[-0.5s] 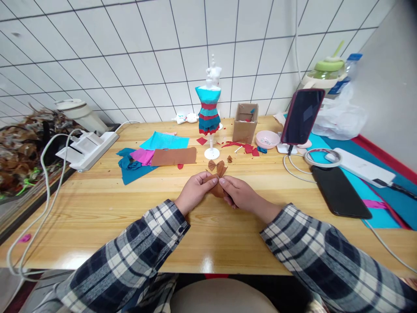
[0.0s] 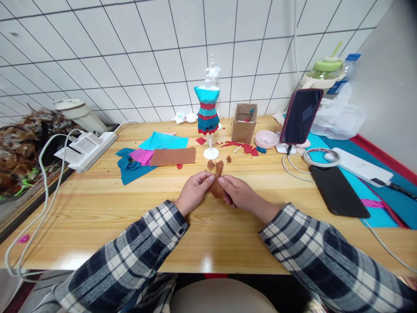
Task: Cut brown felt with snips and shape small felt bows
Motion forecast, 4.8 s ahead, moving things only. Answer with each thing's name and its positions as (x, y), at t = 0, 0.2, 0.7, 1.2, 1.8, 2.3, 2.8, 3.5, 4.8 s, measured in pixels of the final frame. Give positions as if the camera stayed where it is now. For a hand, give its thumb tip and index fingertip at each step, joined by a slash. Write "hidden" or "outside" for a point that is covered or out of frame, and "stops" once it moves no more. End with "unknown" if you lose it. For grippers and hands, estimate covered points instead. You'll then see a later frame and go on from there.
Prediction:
brown felt strip: (218, 183) (218, 184) (218, 184) (219, 170) (218, 182) (220, 193) (216, 188) (209, 191) (212, 184)
black thread snips: (225, 191) (226, 191) (226, 191) (236, 171) (228, 192) (235, 171) (239, 172) (236, 175) (230, 170)
left hand: (218, 177)/(217, 182) (218, 177)/(218, 182) (219, 178)/(219, 182) (172, 155)/(169, 148) (215, 190)/(221, 182) (213, 189)/(219, 186) (205, 180)/(212, 176) (213, 190)/(210, 188) (217, 186)/(218, 190)
right hand: (219, 179)/(223, 191) (219, 180)/(223, 192) (219, 179)/(224, 192) (232, 177)/(227, 164) (226, 196)/(227, 196) (240, 175)/(233, 166) (222, 200)/(218, 199) (238, 178)/(239, 175) (227, 175)/(224, 171)

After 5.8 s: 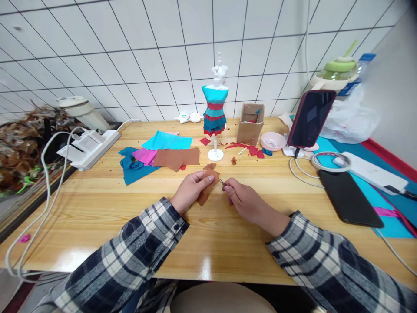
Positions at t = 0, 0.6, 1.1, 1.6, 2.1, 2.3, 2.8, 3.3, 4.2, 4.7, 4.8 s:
left hand: (215, 177)/(219, 179) (217, 178)/(219, 181) (217, 179)/(219, 184) (219, 181)/(217, 188) (220, 182)/(216, 188) (219, 181)/(216, 188) (221, 184)/(218, 190) (221, 183)/(218, 186) stops

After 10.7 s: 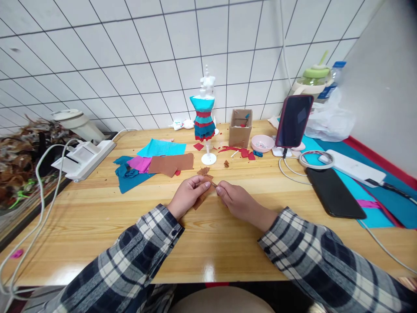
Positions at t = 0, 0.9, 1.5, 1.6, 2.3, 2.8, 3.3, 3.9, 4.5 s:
black thread snips: (216, 186) (216, 186) (217, 185) (217, 186) (217, 186) (217, 186) (217, 186) (217, 186) (231, 182)
right hand: (217, 188)/(221, 196) (217, 187)/(221, 196) (217, 188)/(220, 196) (217, 188)/(221, 196) (217, 188)/(221, 196) (217, 188)/(221, 197) (217, 189)/(221, 197) (217, 189)/(221, 197) (232, 183)/(230, 178)

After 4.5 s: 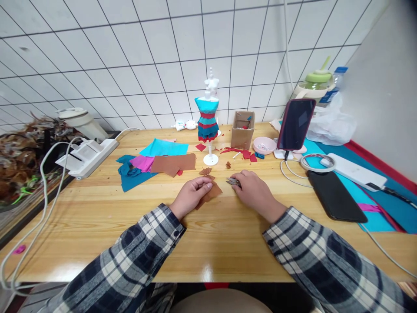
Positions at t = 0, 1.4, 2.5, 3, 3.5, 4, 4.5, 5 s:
brown felt strip: hidden (215, 200) (215, 183) (215, 184) (218, 183) (216, 184) stops
black thread snips: (234, 183) (259, 184) stops
right hand: (234, 184)/(232, 179) (250, 172)/(249, 170) (224, 198)/(224, 199) stops

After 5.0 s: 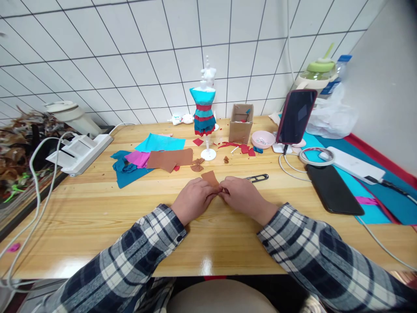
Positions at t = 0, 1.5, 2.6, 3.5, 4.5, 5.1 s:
brown felt strip: (211, 181) (213, 182) (215, 185) (216, 188) (217, 191) (218, 192)

